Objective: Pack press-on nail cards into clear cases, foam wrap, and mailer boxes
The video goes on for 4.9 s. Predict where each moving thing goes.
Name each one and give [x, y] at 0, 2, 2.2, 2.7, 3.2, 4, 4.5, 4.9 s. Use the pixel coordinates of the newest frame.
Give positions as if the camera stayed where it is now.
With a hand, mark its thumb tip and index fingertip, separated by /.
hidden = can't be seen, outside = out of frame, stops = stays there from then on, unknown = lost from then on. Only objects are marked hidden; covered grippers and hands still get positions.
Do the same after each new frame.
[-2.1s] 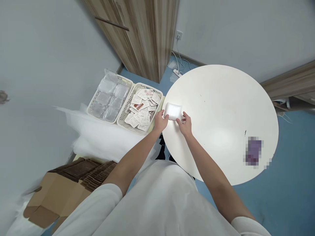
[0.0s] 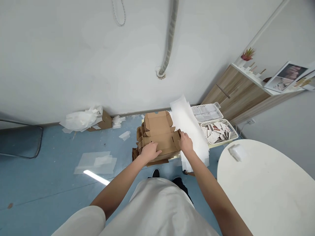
brown cardboard mailer box: [160, 133] [158, 132] [158, 131] [164, 133] [191, 134] [275, 219] [267, 225] [265, 218]
left hand: [160, 151]/[158, 145] [168, 134]/[167, 138] [169, 132]/[169, 138] [152, 131]/[146, 125] [164, 134]/[162, 130] [245, 193]/[244, 191] [253, 199]/[250, 192] [246, 194]/[246, 182]
right hand: [180, 140]/[180, 136] [175, 141]/[175, 133] [173, 143]/[173, 134] [182, 138]/[181, 132] [211, 147]/[212, 148] outside outside outside

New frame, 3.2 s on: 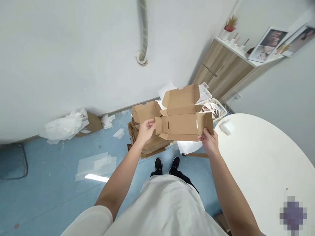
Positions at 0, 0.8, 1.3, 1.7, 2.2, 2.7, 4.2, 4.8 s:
brown cardboard mailer box: [182, 119] [262, 177] [259, 183] [254, 177] [250, 176] [249, 176] [246, 172] [244, 171]
left hand: [155, 125]/[153, 121] [236, 162]/[235, 160] [242, 165]/[240, 160] [237, 162]/[236, 152] [228, 176]/[233, 174] [227, 174]/[241, 168] [226, 174]/[237, 169] [228, 174]/[243, 166]
right hand: [203, 128]/[204, 129] [290, 213]/[279, 208] [279, 215]/[269, 208] [262, 206]/[263, 204] [271, 188]/[271, 187] [267, 189]/[263, 184] [261, 181]/[261, 178] [252, 184]/[254, 179]

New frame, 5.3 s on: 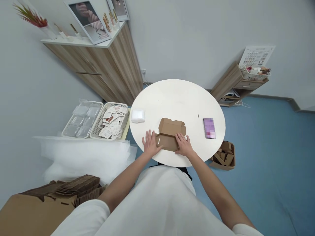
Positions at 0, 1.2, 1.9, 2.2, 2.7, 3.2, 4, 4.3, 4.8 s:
brown cardboard mailer box: [170, 136] [169, 140] [169, 140] [169, 140] [170, 138] [175, 140] [178, 136] [180, 134] [181, 130]
left hand: [162, 146]/[154, 133] [158, 146]/[157, 144] [163, 155]/[158, 137] [161, 157]/[161, 136] [165, 158]/[162, 137] [170, 161]/[167, 139] [175, 150]/[165, 138] [175, 147]/[175, 140] [175, 145]/[174, 135]

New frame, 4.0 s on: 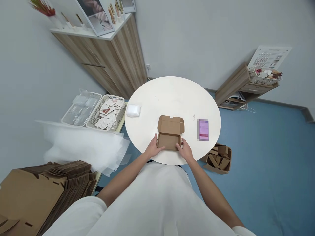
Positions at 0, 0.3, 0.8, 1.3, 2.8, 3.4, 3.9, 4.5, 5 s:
white foam-wrapped packet: [133, 111] [133, 111] [133, 111] [133, 111] [150, 119] [174, 135] [174, 139] [172, 135] [172, 135]
brown cardboard mailer box: [170, 134] [172, 132] [174, 128] stops
left hand: [164, 148]/[157, 135] [164, 144]/[166, 137] [165, 143]/[165, 133] [152, 138]/[151, 131] [148, 123]/[148, 120] [169, 136]/[167, 131] [167, 139]/[167, 138] [160, 126]/[159, 127] [164, 118]/[165, 122]
right hand: [178, 144]/[182, 139] [179, 144]/[180, 139] [179, 142]/[183, 135] [180, 141]/[188, 135] [158, 125]/[161, 121] [179, 140]/[179, 134] [178, 142]/[177, 139] [190, 131]/[191, 128] unknown

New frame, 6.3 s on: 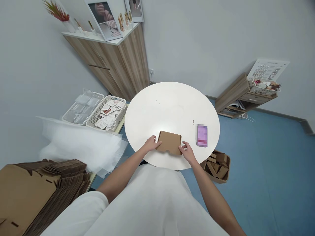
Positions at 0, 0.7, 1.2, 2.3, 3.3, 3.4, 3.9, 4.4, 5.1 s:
brown cardboard mailer box: [169, 143] [169, 143] [172, 139] [171, 135] stops
left hand: [162, 142]/[156, 138] [159, 148]/[160, 138] [164, 141]/[163, 133] [161, 137]/[163, 129] [161, 137]/[164, 131] [161, 136]/[163, 130] [163, 135]/[163, 129] stops
right hand: [180, 147]/[182, 142] [176, 155]/[179, 144] [181, 145]/[182, 136] [182, 136]/[184, 138] [180, 139]/[179, 133] [180, 139]/[179, 133] [180, 132]/[179, 132] [181, 130]/[181, 134] [182, 133]/[188, 137]

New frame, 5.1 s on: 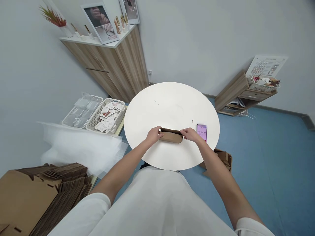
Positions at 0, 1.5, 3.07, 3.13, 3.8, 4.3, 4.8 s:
brown cardboard mailer box: [171, 136] [170, 138] [166, 147] [166, 147] [164, 149] [200, 160] [257, 181]
right hand: [182, 133]/[187, 137] [181, 138]/[180, 136] [171, 154]/[176, 149] [171, 154]/[176, 149] [171, 159]/[174, 150] [207, 170]/[211, 163] unknown

